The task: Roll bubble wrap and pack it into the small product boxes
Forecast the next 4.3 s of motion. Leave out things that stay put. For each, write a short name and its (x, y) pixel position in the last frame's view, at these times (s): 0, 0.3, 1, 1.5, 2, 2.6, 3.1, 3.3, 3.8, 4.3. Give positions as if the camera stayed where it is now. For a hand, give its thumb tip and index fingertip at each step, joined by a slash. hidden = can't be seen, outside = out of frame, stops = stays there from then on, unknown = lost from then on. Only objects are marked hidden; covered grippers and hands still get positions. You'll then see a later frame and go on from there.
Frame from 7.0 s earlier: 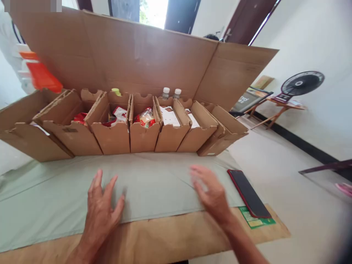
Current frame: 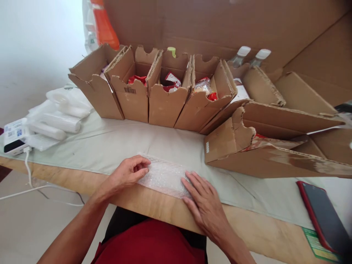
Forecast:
bubble wrap sheet: (164, 177) (167, 178) (173, 186) (188, 172) (186, 175) (173, 174) (188, 178) (184, 179) (179, 169) (177, 169)
left hand: (146, 169)/(150, 167) (143, 161)/(150, 155) (147, 170)/(159, 157) (149, 171)/(156, 172) (159, 171)/(166, 170) (152, 161)/(153, 154) (175, 146)/(183, 132) (177, 178)/(189, 163) (165, 185)/(172, 177) (167, 189)/(172, 176)
right hand: (185, 193)/(179, 179) (198, 181)/(192, 172) (204, 180)/(198, 168) (226, 192)/(216, 190) (181, 182)/(170, 175) (202, 172)/(189, 161) (204, 196)/(201, 178) (199, 198)/(190, 185) (212, 204)/(208, 190) (191, 189)/(180, 185)

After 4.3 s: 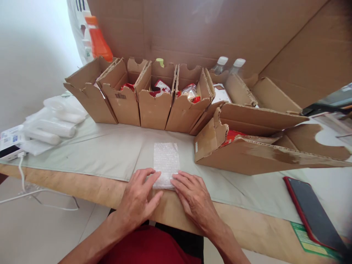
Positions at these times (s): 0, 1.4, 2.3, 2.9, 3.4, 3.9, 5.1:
cardboard box with red and pink snack packets: (261, 143) (261, 143) (261, 143) (272, 156) (275, 154) (280, 143) (187, 154)
bubble wrap sheet: (166, 167) (170, 172) (298, 189) (225, 157) (211, 157) (321, 200) (321, 200)
left hand: (157, 186)/(162, 174) (159, 182)/(158, 168) (245, 171)/(249, 135) (235, 164)/(255, 165) (235, 167)/(254, 168) (218, 158)/(223, 129) (161, 176)/(154, 171)
right hand: (180, 186)/(170, 183) (182, 175)/(176, 171) (313, 196)/(308, 186) (260, 145)/(257, 152) (232, 148)/(230, 153) (348, 141)/(331, 132) (224, 181)/(226, 162)

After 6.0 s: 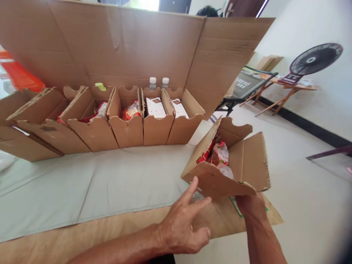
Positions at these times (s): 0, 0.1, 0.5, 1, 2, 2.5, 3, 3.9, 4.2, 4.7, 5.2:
cardboard box with red and pink snack packets: (219, 165) (228, 164) (224, 140) (213, 119) (201, 110) stops
cardboard box with white carton: (184, 117) (184, 117) (184, 117) (184, 117) (192, 139) (178, 149) (166, 158) (160, 140) (162, 138) stops
bubble wrap sheet: hidden hidden hidden hidden hidden hidden hidden outside outside outside (9, 164)
left hand: (205, 238)/(213, 200) (194, 234)/(204, 207) (161, 194)/(170, 185) (159, 192)/(167, 186) (150, 181)/(156, 173) (149, 236)/(160, 227) (134, 203)/(125, 171) (124, 171)/(124, 151) (68, 193)/(75, 180) (47, 207)/(51, 193) (36, 206)/(36, 189)

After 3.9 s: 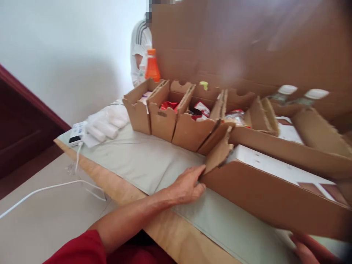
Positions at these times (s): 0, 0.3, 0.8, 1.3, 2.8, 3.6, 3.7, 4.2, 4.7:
bubble wrap sheet: (107, 129) (107, 129) (107, 129) (132, 132) (179, 208) (177, 199) (175, 197) (172, 189) (172, 187)
left hand: (204, 188)/(208, 165) (155, 175)/(161, 167) (138, 174)/(144, 166) (133, 169)/(135, 157) (149, 174)/(147, 176) (151, 238)/(174, 221) (154, 233)/(172, 220) (158, 206)/(164, 189) (160, 216)/(166, 200)

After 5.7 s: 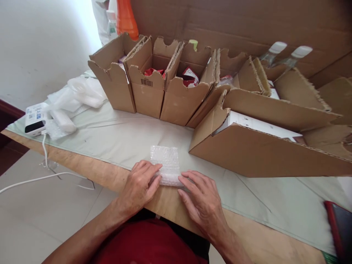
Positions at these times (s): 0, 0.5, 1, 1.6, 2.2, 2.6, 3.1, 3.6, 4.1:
bubble wrap sheet: (166, 167) (165, 172) (165, 166) (176, 192) (311, 107) (236, 109) (230, 108) (226, 114) (227, 116)
left hand: (157, 174)/(163, 167) (157, 178)/(160, 169) (148, 174)/(147, 159) (168, 190)/(165, 164) (185, 154)/(184, 144) (181, 155)/(183, 150) (183, 159)/(186, 155) (182, 159)/(186, 157) (189, 156)/(193, 141)
right hand: (183, 187)/(177, 178) (179, 181)/(172, 174) (177, 172)/(170, 167) (191, 209)/(180, 185) (343, 116)/(322, 105) (252, 97)/(234, 108) (240, 101)/(230, 102) (230, 111)/(222, 112) outside

